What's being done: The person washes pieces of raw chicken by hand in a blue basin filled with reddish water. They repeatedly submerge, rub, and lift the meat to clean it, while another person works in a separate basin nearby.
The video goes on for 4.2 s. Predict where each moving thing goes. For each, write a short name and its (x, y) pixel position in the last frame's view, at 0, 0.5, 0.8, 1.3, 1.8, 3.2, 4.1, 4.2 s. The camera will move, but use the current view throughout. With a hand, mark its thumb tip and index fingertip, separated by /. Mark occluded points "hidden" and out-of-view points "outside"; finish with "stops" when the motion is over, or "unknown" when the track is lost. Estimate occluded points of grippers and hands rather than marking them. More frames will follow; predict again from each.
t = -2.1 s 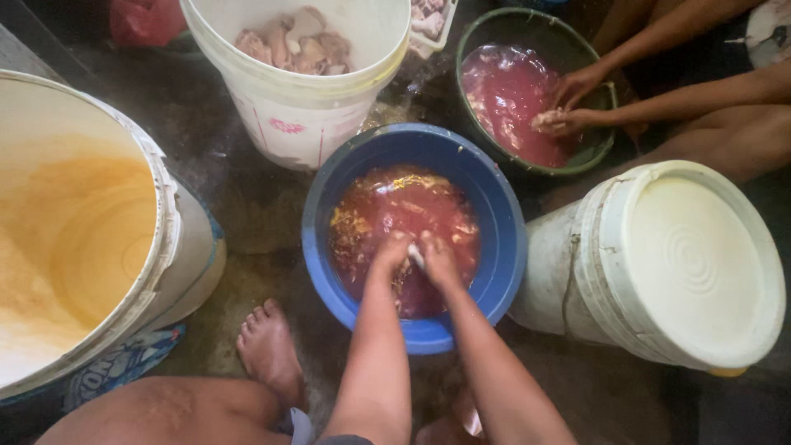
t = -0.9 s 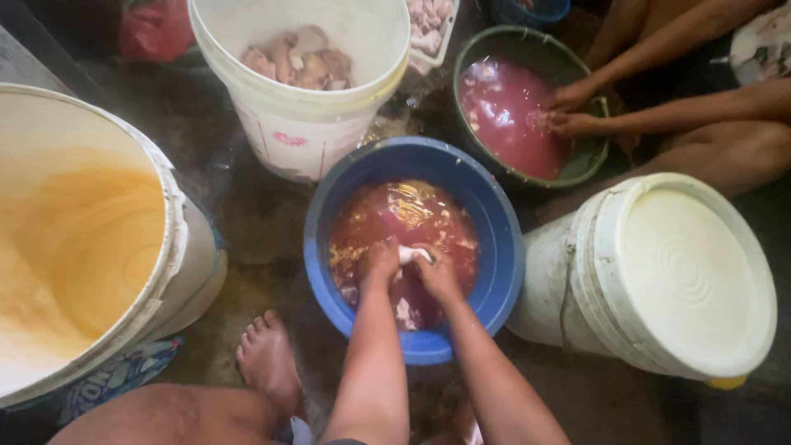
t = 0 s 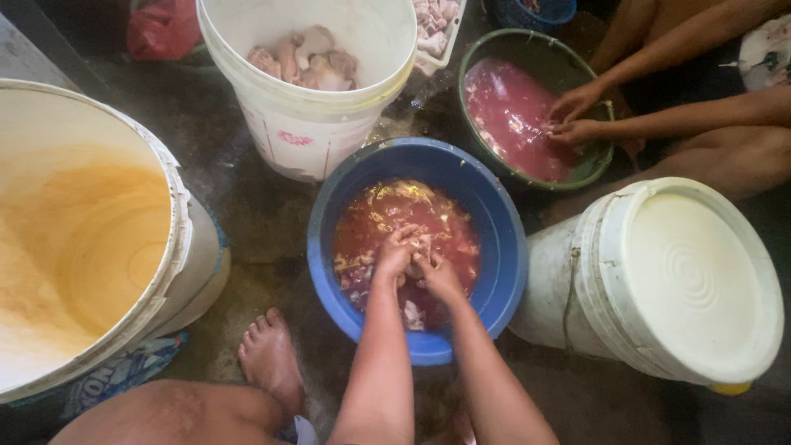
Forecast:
raw chicken wing: (418, 251) (428, 256) (420, 249) (419, 250) (425, 255) (427, 255) (406, 228) (398, 219)
left hand: (418, 245)/(416, 228) (387, 226)/(381, 229) (423, 244)/(432, 251) (420, 246)/(425, 248) (423, 237)/(430, 247) (415, 233)/(417, 243) (410, 228)/(415, 235) (403, 221)/(409, 222)
right hand: (418, 257)/(414, 256) (435, 248)/(427, 248) (427, 251)/(425, 250) (420, 257)/(422, 257) (428, 247)/(422, 251) (439, 246)/(425, 263) (420, 254)/(416, 258) (422, 269)/(435, 265)

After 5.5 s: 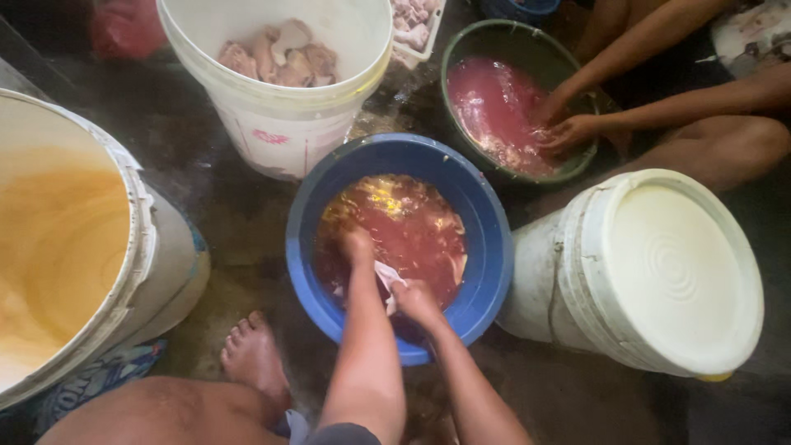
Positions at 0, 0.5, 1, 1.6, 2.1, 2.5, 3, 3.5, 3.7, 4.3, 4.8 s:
raw chicken wing: (388, 281) (429, 243) (426, 248) (406, 258) (383, 279) (357, 52) hidden hidden hidden hidden hidden
raw chicken wing: hidden hidden hidden hidden hidden hidden (419, 256) (436, 254) (443, 248) (413, 245) (423, 231)
left hand: (360, 212)/(365, 224) (417, 236)/(416, 233) (410, 240)/(409, 239) (399, 240)/(409, 246) (352, 216)/(343, 215) (389, 261)/(356, 244) (410, 235)/(410, 243) (387, 229)/(381, 238) (399, 235)/(372, 223) (405, 230)/(411, 230) (416, 239)/(424, 240)
right hand: (396, 284)/(395, 294) (443, 250)/(433, 256) (439, 254)/(435, 260) (405, 273)/(415, 265) (391, 286)/(398, 284) (411, 147)/(444, 78) (438, 241)/(438, 251) (436, 250)/(431, 248) (444, 250)/(446, 241) (434, 254)/(426, 252) (426, 252)/(428, 240)

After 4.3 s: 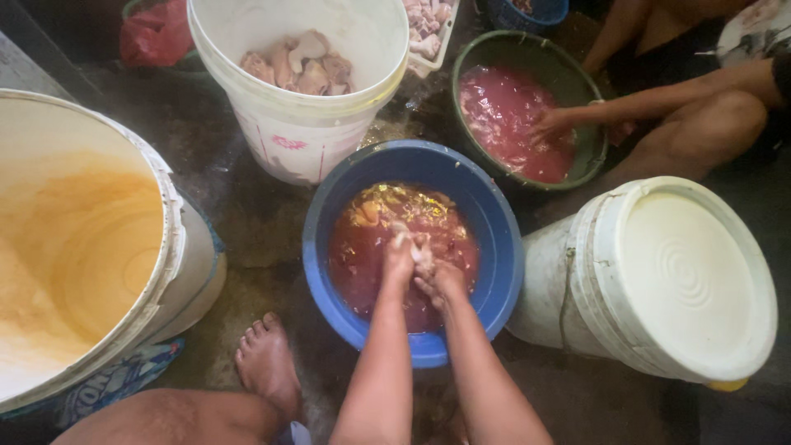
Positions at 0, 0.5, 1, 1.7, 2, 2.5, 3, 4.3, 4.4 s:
raw chicken wing: (419, 252) (429, 238) (404, 247) (435, 250) (401, 258) (416, 272) hidden hidden hidden
left hand: (412, 237)/(418, 237) (422, 246)/(429, 247) (421, 243)/(428, 250) (413, 232)/(422, 245) (411, 233)/(415, 244) (367, 218)/(355, 207) (424, 289)/(407, 273) (418, 244)/(430, 253) (424, 245)/(433, 246)
right hand: (439, 261)/(432, 259) (432, 259)/(435, 247) (416, 266)/(408, 276) (435, 264)/(428, 261) (408, 276)/(397, 276) (422, 274)/(422, 271) (434, 196)/(450, 170) (434, 257)/(419, 257) (424, 265)/(416, 262)

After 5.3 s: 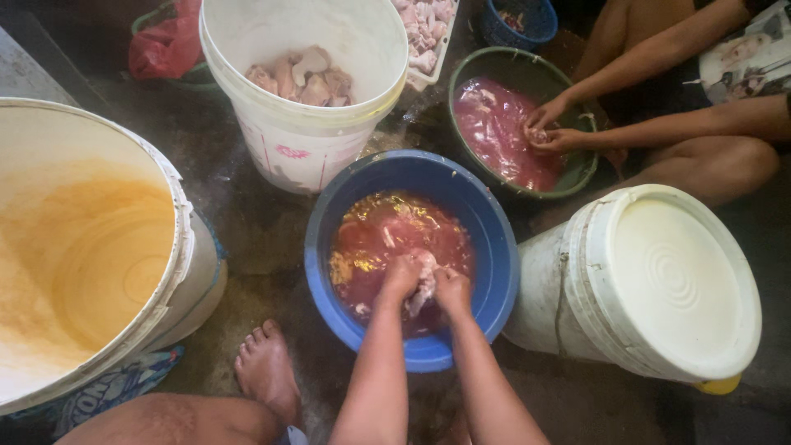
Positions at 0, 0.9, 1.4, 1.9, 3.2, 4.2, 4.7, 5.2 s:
pink raw chicken piece: hidden (411, 247) (406, 249) (443, 162) hidden hidden hidden hidden
left hand: (422, 255)/(419, 257) (403, 241)/(412, 251) (407, 245)/(414, 246) (389, 239)/(386, 244) (411, 239)/(413, 246) (395, 270)/(368, 238) (421, 257)/(420, 262) (417, 252)/(408, 255)
right hand: (436, 267)/(432, 273) (430, 214)/(433, 211) (413, 270)/(413, 248) (451, 180)/(450, 159) (419, 273)/(412, 274) (433, 203)/(442, 184) (453, 254)/(455, 258) (416, 265)/(413, 262)

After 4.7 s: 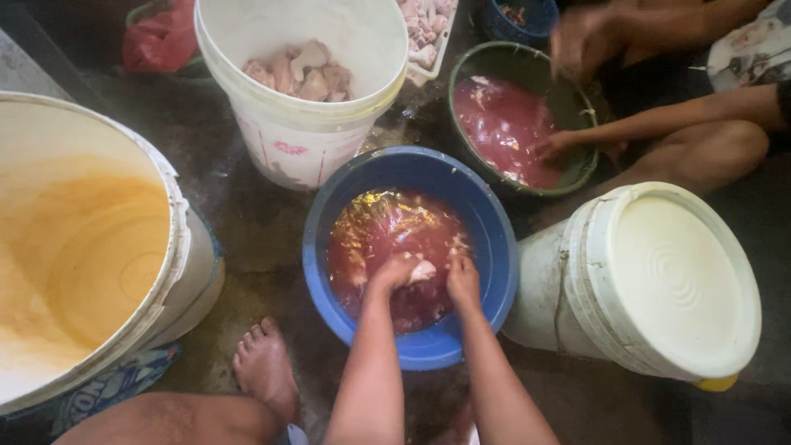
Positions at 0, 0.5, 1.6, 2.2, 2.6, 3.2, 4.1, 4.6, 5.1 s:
raw chicken chunk: (420, 271) (417, 265) (425, 252) (433, 254) (434, 254) (432, 257) (423, 259) (419, 261) (419, 266)
left hand: (420, 255)/(419, 261) (416, 251)/(407, 254) (414, 246)/(425, 243) (429, 257)/(439, 256) (431, 254)/(439, 258) (432, 259)/(438, 264) (400, 246)/(400, 251) (406, 252)/(411, 247) (424, 249)/(431, 261)
right hand: (453, 253)/(454, 257) (416, 263)/(412, 260) (437, 263)/(438, 244) (436, 253)/(437, 246) (434, 253)/(433, 253) (435, 255)/(431, 254) (428, 269)/(429, 273) (414, 260)/(423, 258) (418, 264)/(429, 235)

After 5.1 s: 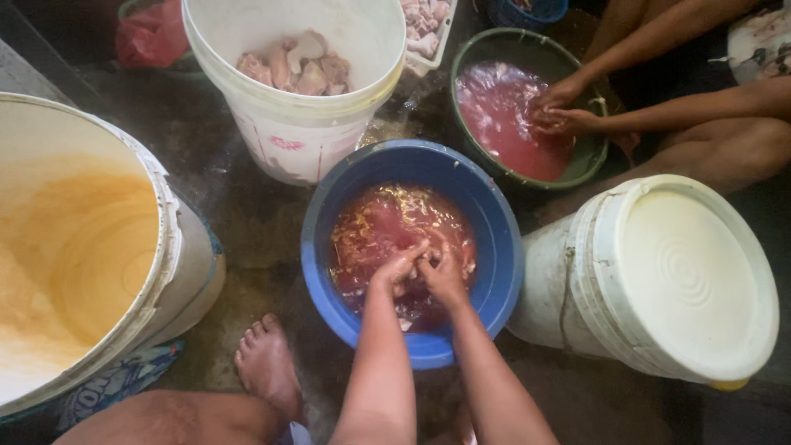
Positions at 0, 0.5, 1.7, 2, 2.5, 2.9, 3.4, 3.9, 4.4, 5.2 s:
ragged raw chicken chunk: hidden hidden hidden (429, 271) (432, 259) (427, 247) (433, 248) (416, 246) (418, 243) (421, 250)
left hand: (424, 243)/(433, 255) (396, 234)/(400, 237) (433, 288)/(425, 272) (433, 260)/(434, 264) (406, 235)/(404, 244) (427, 245)/(428, 253) (384, 243)/(389, 250) (423, 252)/(422, 247) (424, 246)/(419, 237) (416, 237)/(419, 241)
right hand: (419, 258)/(429, 229) (423, 263)/(438, 228) (425, 234)/(431, 216) (438, 250)/(428, 261) (447, 246)/(435, 248) (430, 252)/(427, 257) (435, 258)/(432, 253) (444, 248)/(442, 244) (432, 250)/(432, 249) (426, 254)/(424, 252)

